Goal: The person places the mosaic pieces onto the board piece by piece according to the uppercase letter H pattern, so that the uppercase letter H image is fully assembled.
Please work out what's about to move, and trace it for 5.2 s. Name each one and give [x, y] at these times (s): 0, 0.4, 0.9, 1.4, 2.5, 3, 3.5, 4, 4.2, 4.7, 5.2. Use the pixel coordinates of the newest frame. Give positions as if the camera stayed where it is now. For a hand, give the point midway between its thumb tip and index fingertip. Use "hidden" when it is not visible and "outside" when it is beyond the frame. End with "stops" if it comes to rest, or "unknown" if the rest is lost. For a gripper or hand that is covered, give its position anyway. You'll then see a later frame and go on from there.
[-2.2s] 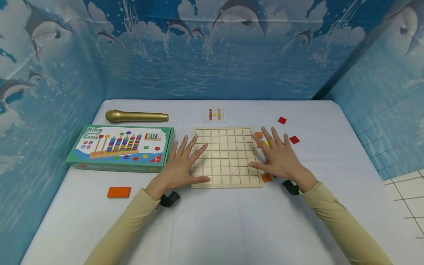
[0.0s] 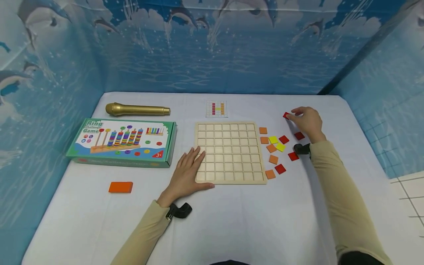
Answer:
red square mosaic tile: [286, 116] [287, 115] [287, 117] [275, 116] [222, 131] [218, 132] stops
right hand: [297, 115] [294, 117] [295, 118] [283, 116] [229, 131] [226, 132] [226, 133] [226, 134] [227, 133] [249, 121] [288, 112]

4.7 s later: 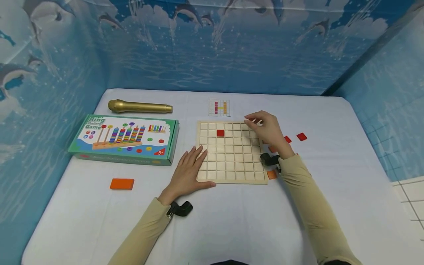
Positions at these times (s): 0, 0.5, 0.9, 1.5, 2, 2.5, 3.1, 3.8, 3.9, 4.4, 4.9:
red square mosaic tile: [302, 137] [302, 137] [302, 137] [301, 136] [301, 135] [300, 134] [273, 125] [233, 131] [229, 134] [221, 139] [221, 141]
right hand: [252, 120] [292, 113] [312, 118] [311, 133] [309, 136] [307, 134] [282, 124] [242, 131] [239, 132] [230, 137] [228, 138]

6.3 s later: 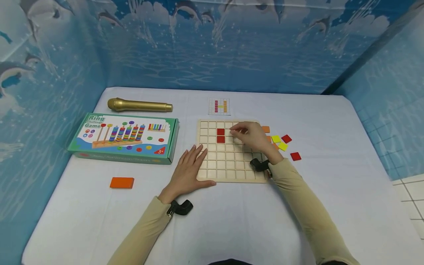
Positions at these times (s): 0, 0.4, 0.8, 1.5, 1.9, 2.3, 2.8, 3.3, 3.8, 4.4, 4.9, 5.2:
red square mosaic tile: [286, 138] [286, 138] [286, 138] [285, 139] [287, 137] [288, 136] [285, 132] [261, 129] [235, 136] [222, 147] stops
right hand: [237, 132] [261, 121] [289, 118] [293, 133] [293, 138] [293, 137] [291, 132] [267, 132] [241, 137] [227, 146] stops

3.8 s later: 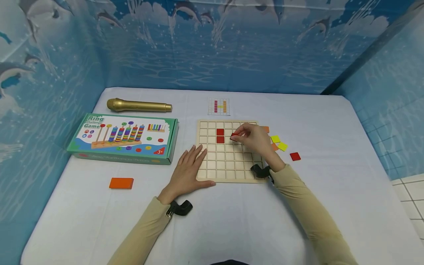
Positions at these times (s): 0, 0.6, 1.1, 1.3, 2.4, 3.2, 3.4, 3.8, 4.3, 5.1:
red square mosaic tile: [235, 137] [221, 147] stops
right hand: [240, 137] [226, 147] [227, 145] [228, 145] [230, 146] [274, 127] [286, 127] [298, 137] [299, 152] [301, 157]

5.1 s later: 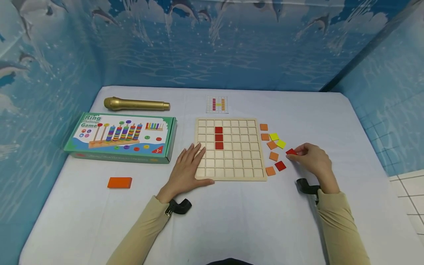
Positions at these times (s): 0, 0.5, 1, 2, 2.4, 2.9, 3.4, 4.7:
red square mosaic tile: [291, 152] [289, 152] [260, 146] [219, 155] stops
right hand: [299, 155] [296, 154] [269, 148] [227, 153] [227, 152] [227, 154] [228, 154] [286, 152]

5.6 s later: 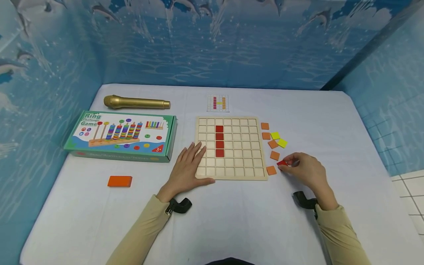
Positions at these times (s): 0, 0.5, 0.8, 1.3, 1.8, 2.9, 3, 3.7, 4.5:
red square mosaic tile: [282, 163] [284, 165] [282, 161] [253, 153] [226, 157] [220, 162] stops
right hand: [290, 166] [290, 166] [288, 163] [262, 155] [235, 158] [230, 161] [230, 162] [229, 163] [258, 135]

